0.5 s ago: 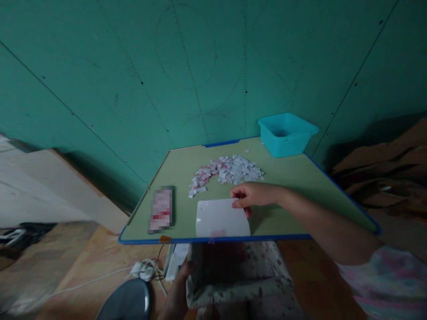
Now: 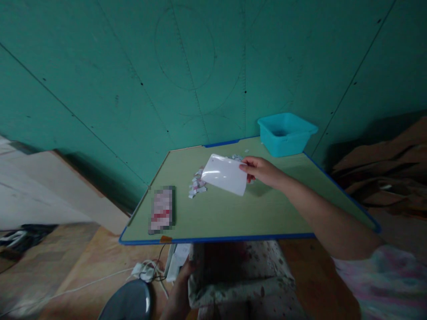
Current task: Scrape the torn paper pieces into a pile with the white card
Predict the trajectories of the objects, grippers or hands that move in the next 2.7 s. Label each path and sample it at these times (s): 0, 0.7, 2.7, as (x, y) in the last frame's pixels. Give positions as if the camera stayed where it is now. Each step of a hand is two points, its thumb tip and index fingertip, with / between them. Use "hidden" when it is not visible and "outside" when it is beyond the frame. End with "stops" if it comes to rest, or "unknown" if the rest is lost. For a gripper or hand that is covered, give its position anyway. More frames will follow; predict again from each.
white card: (225, 174) (232, 202) (238, 169)
pile of torn paper pieces: (198, 183) (198, 183) (213, 174)
patterned fabric bin: (239, 272) (245, 277) (254, 285)
left hand: (196, 259)/(204, 249) (199, 262)/(208, 252) (208, 267)/(211, 250)
right hand: (239, 168)/(242, 172) (239, 188)/(244, 190) (248, 160)/(249, 165)

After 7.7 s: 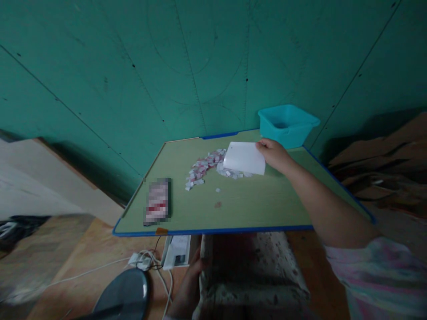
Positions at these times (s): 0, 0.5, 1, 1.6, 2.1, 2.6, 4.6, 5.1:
white card: (244, 158) (252, 151) (257, 144) (254, 147) (253, 147) (253, 144) (229, 175) (227, 176)
patterned fabric bin: (251, 274) (251, 274) (251, 274) (251, 274) (251, 274) (251, 274) (245, 266) (244, 266)
right hand: (256, 144)/(257, 150) (264, 139)/(263, 144) (271, 133)/(268, 135) (268, 132)/(268, 139) (268, 132)/(266, 137) (268, 132)/(265, 137) (237, 162)/(238, 166) (236, 165)/(237, 169)

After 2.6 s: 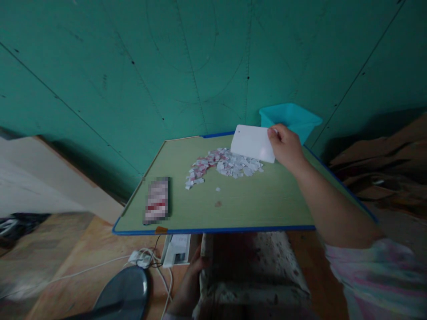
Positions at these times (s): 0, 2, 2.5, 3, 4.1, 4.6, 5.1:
white card: (254, 143) (229, 174) (228, 175) (226, 182) (223, 186) (219, 199) (216, 210)
patterned fabric bin: (251, 273) (245, 265) (244, 265) (241, 264) (236, 261) stops
left hand: (207, 258)/(212, 238) (201, 257)/(206, 241) (201, 256)/(207, 239) (197, 254)/(203, 240) (195, 251)/(198, 233) (195, 251)/(199, 235) (198, 253)/(202, 236)
right hand: (269, 130)/(266, 135) (237, 161)/(239, 165) (237, 164)/(238, 168) (235, 172)/(239, 175) (233, 178)/(236, 180) (229, 190)/(234, 192) (227, 199)/(231, 199)

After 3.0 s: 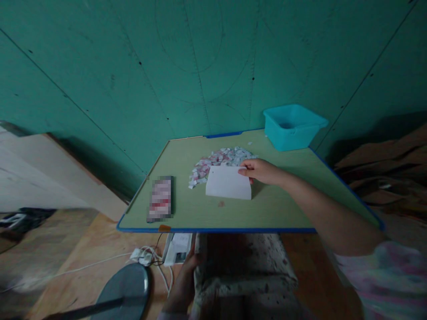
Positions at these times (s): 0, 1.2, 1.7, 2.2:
white card: (229, 182) (226, 186) (222, 200) (219, 210)
left hand: (199, 254)/(205, 239) (197, 250)/(200, 232) (197, 250)/(201, 234) (200, 252)/(203, 236)
right hand: (238, 172)/(242, 176) (236, 179)/(239, 180) (232, 191)/(237, 192) (230, 200)/(234, 200)

